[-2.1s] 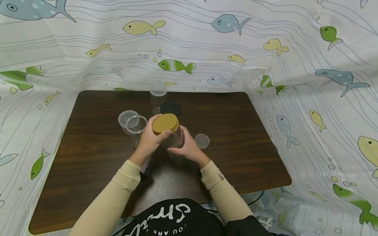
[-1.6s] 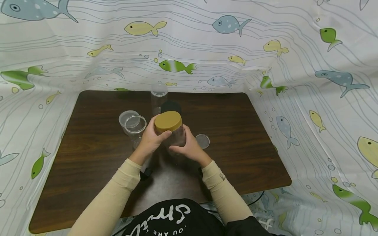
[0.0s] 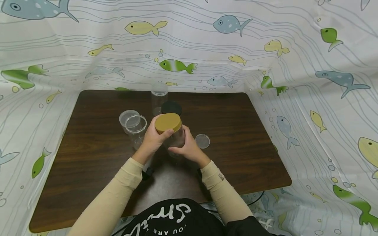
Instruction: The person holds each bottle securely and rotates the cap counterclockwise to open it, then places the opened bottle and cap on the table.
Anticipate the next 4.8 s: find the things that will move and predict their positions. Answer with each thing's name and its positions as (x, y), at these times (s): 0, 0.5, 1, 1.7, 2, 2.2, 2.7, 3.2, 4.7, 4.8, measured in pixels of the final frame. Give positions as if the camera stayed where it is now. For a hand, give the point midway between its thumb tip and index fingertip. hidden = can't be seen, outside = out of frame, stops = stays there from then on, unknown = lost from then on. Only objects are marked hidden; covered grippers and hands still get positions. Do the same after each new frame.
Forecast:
yellow screw lid: (168, 123) (174, 125) (169, 131) (168, 122) (167, 120) (170, 121) (170, 138) (168, 125) (171, 131) (172, 130)
clear plastic jar (yellow-lid jar): (174, 140) (176, 148) (176, 152) (175, 139) (175, 136) (175, 140) (178, 160) (176, 144) (177, 154) (177, 151)
left hand: (166, 121) (164, 126) (166, 130) (165, 122) (165, 120) (165, 120) (169, 138) (168, 125) (169, 131) (169, 130)
right hand: (170, 137) (173, 142) (171, 145) (171, 135) (171, 134) (170, 136) (173, 150) (170, 139) (172, 148) (171, 145)

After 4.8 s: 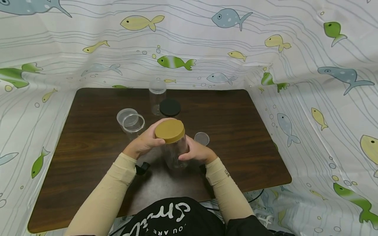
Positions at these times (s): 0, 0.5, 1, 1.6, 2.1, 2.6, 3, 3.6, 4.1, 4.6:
yellow screw lid: (169, 130) (169, 124) (170, 129) (169, 129) (169, 124) (172, 135) (171, 139) (168, 125) (169, 121) (170, 135)
clear plastic jar (yellow-lid jar): (175, 151) (175, 141) (174, 149) (174, 150) (175, 142) (176, 158) (176, 162) (173, 144) (173, 140) (176, 159)
left hand: (167, 130) (167, 123) (165, 128) (167, 130) (167, 124) (166, 132) (169, 137) (167, 124) (165, 121) (167, 134)
right hand: (170, 145) (170, 137) (170, 143) (168, 144) (169, 139) (173, 152) (172, 153) (167, 138) (168, 136) (171, 154)

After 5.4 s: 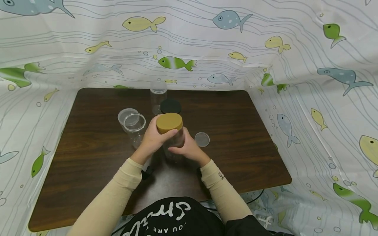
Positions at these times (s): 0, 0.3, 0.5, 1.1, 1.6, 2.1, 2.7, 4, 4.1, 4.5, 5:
yellow screw lid: (169, 123) (169, 122) (171, 124) (169, 135) (168, 124) (166, 122) (163, 122) (164, 136) (163, 138) (164, 139) (165, 141)
clear plastic jar (yellow-lid jar): (174, 140) (174, 140) (174, 144) (176, 157) (174, 143) (174, 140) (175, 136) (195, 126) (196, 124) (203, 119) (207, 115)
left hand: (167, 122) (165, 122) (166, 121) (169, 133) (165, 122) (164, 121) (162, 119) (155, 129) (154, 130) (154, 135) (155, 138)
right hand: (168, 137) (168, 137) (168, 138) (170, 152) (168, 139) (168, 137) (171, 138) (193, 126) (194, 125) (200, 119) (204, 115)

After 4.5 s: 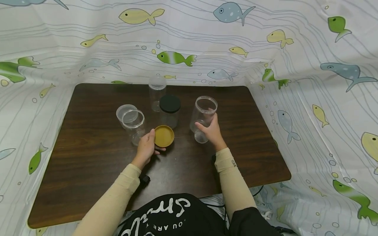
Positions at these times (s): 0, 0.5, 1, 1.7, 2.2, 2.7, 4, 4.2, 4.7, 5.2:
clear jar with translucent white lid: (128, 117) (128, 117) (128, 117) (128, 117) (128, 117) (128, 117) (126, 115) (120, 112) (108, 101) (103, 94)
left hand: (153, 132) (154, 136) (156, 139) (153, 138) (146, 147) (113, 139) (121, 113) (115, 110) (103, 97) (99, 89)
right hand: (200, 115) (204, 112) (205, 114) (205, 115) (204, 115) (205, 116) (205, 116) (205, 116) (207, 114) (211, 103)

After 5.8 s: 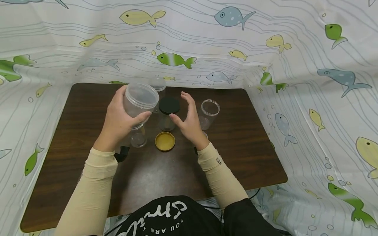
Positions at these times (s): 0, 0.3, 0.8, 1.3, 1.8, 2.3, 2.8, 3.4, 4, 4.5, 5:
clear jar with translucent white lid: (140, 104) (157, 109) (162, 112) (166, 115) (169, 117) (168, 117) (169, 118) (170, 121) (169, 117) (171, 118) (171, 120)
left hand: (136, 99) (152, 107) (156, 113) (162, 117) (164, 119) (161, 118) (163, 121) (165, 124) (161, 119) (165, 121) (166, 123)
right hand: (174, 103) (160, 104) (159, 104) (164, 108) (168, 111) (170, 113) (166, 112) (169, 116) (172, 116) (170, 114) (168, 114)

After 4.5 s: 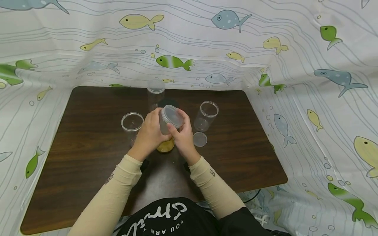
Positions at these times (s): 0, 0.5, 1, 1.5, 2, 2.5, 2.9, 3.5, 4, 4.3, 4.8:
clear jar with translucent white lid: (170, 119) (170, 121) (172, 123) (168, 120) (168, 119) (172, 126) (172, 131) (165, 118) (167, 119) (171, 123) (172, 128)
left hand: (164, 122) (165, 124) (168, 126) (164, 122) (163, 122) (169, 130) (171, 135) (163, 120) (163, 121) (168, 126) (170, 132)
right hand: (169, 115) (167, 115) (170, 120) (174, 119) (172, 119) (169, 121) (173, 120) (180, 114) (175, 119) (171, 118) (172, 120)

